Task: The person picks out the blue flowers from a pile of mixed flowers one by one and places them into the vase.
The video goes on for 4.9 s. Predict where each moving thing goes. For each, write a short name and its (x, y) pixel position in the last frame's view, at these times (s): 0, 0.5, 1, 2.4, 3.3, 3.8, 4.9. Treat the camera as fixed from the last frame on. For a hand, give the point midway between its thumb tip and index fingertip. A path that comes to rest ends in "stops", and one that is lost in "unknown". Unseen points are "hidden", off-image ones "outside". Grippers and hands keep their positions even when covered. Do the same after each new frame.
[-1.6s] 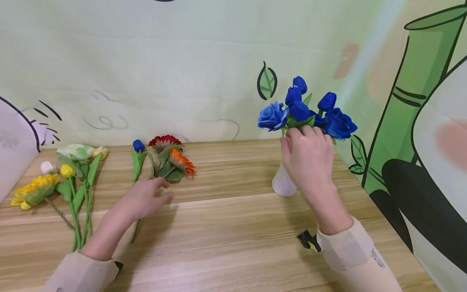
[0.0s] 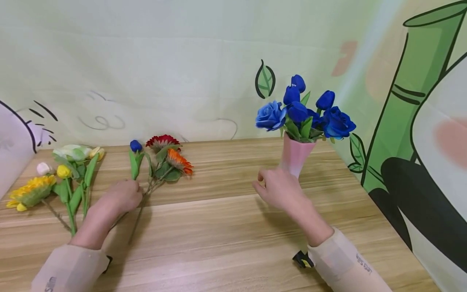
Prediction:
blue tulip with green stem: (135, 168) (135, 168) (136, 169) (150, 154) (178, 148) (194, 149) (209, 155)
right hand: (252, 181) (251, 182) (252, 182) (247, 179) (232, 182) (218, 182) (209, 175)

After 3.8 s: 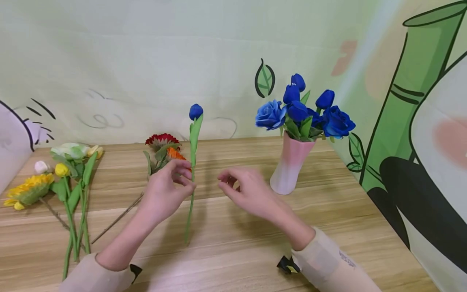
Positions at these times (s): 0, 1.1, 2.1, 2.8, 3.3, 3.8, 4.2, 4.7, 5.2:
blue tulip with green stem: (193, 148) (209, 154) (217, 150) (229, 144) (223, 144) (207, 155) (202, 162) (194, 169) (193, 168)
left hand: (194, 174) (213, 183) (204, 184) (187, 186) (186, 187) (185, 189) stops
right hand: (217, 181) (209, 173) (218, 170) (233, 161) (238, 157) (233, 158) (232, 158) stops

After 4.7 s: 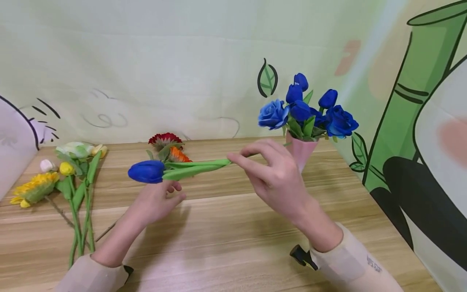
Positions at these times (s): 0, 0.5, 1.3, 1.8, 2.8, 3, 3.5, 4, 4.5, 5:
blue tulip with green stem: (197, 168) (196, 167) (243, 105) (278, 93) (283, 120) (276, 121) (286, 117) (289, 122) (293, 121) (293, 127)
right hand: (233, 157) (233, 154) (261, 123) (278, 116) (286, 127) (285, 130) (283, 124) (288, 132) (288, 125) (289, 130)

